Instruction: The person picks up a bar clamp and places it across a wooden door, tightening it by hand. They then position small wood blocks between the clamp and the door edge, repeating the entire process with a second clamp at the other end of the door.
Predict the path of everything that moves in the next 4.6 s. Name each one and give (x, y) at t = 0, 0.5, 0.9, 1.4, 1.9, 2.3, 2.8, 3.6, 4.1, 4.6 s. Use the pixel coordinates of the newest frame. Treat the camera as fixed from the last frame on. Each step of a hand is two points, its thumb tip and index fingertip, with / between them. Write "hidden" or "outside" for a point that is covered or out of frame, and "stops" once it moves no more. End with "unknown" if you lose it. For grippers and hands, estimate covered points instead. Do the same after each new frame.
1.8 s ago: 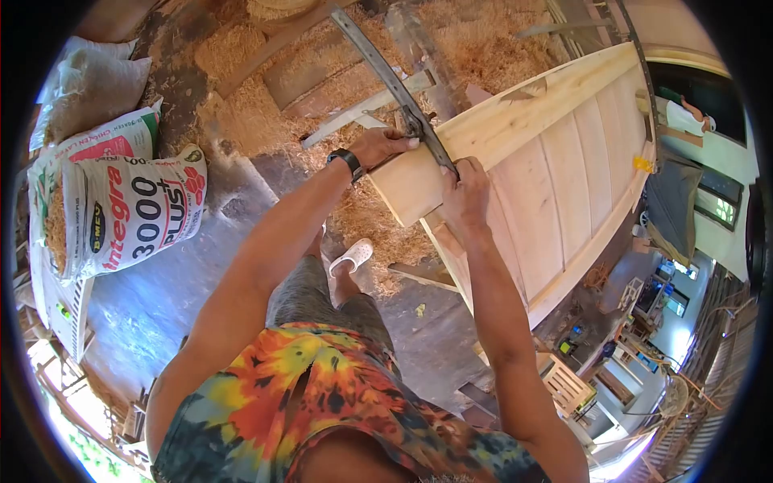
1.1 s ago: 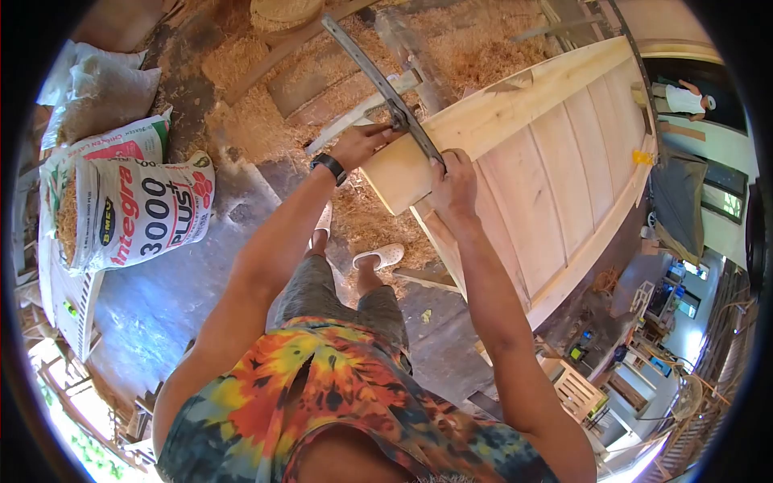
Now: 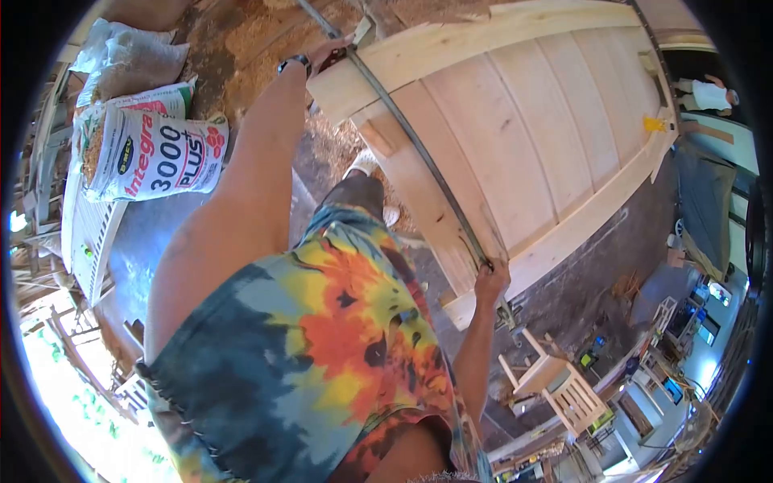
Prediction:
long metal bar clamp: (417, 145) (427, 162) (425, 159) (420, 153) (424, 153) (424, 154) (426, 153) (426, 153) (427, 154) (402, 119)
left hand: (352, 39)/(354, 51) (354, 45)/(352, 38) (352, 46)/(354, 48) (352, 44)/(356, 49) (354, 43)/(358, 46) (352, 44)/(357, 46) (354, 43)/(362, 45) (353, 43)/(358, 44) (352, 45)/(355, 50) (341, 56)/(348, 55)

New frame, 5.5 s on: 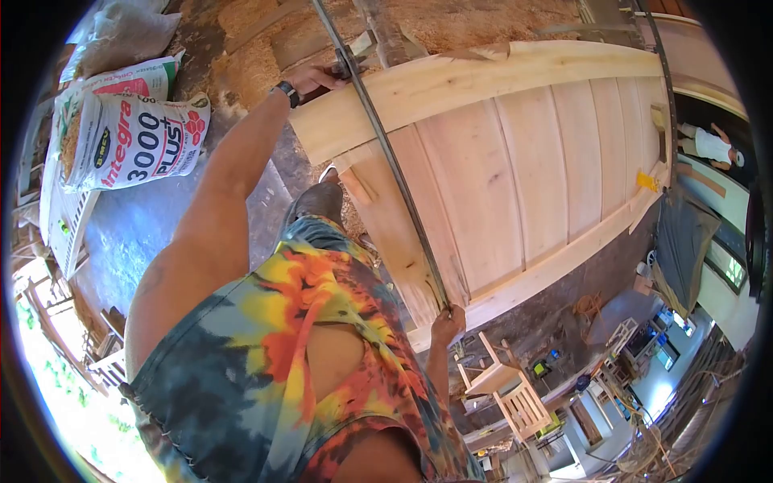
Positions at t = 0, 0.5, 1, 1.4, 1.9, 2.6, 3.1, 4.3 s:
long metal bar clamp: (395, 169) (396, 172) (392, 163) (413, 216) (416, 222) (419, 233) (426, 252) (432, 265)
left hand: (343, 83)/(357, 72) (344, 82)/(358, 71) (341, 83)/(355, 68) (343, 88)/(361, 74) (340, 92)/(354, 79) (342, 85)/(351, 76) (462, 205)/(471, 199) (441, 300)/(446, 297)
right hand: (448, 308)/(450, 305) (448, 309)/(451, 306) (447, 309)/(449, 308) (445, 314)/(447, 310) (446, 314)/(448, 311) (447, 315)/(448, 312) (444, 317)/(447, 312) (365, 275)/(380, 258)

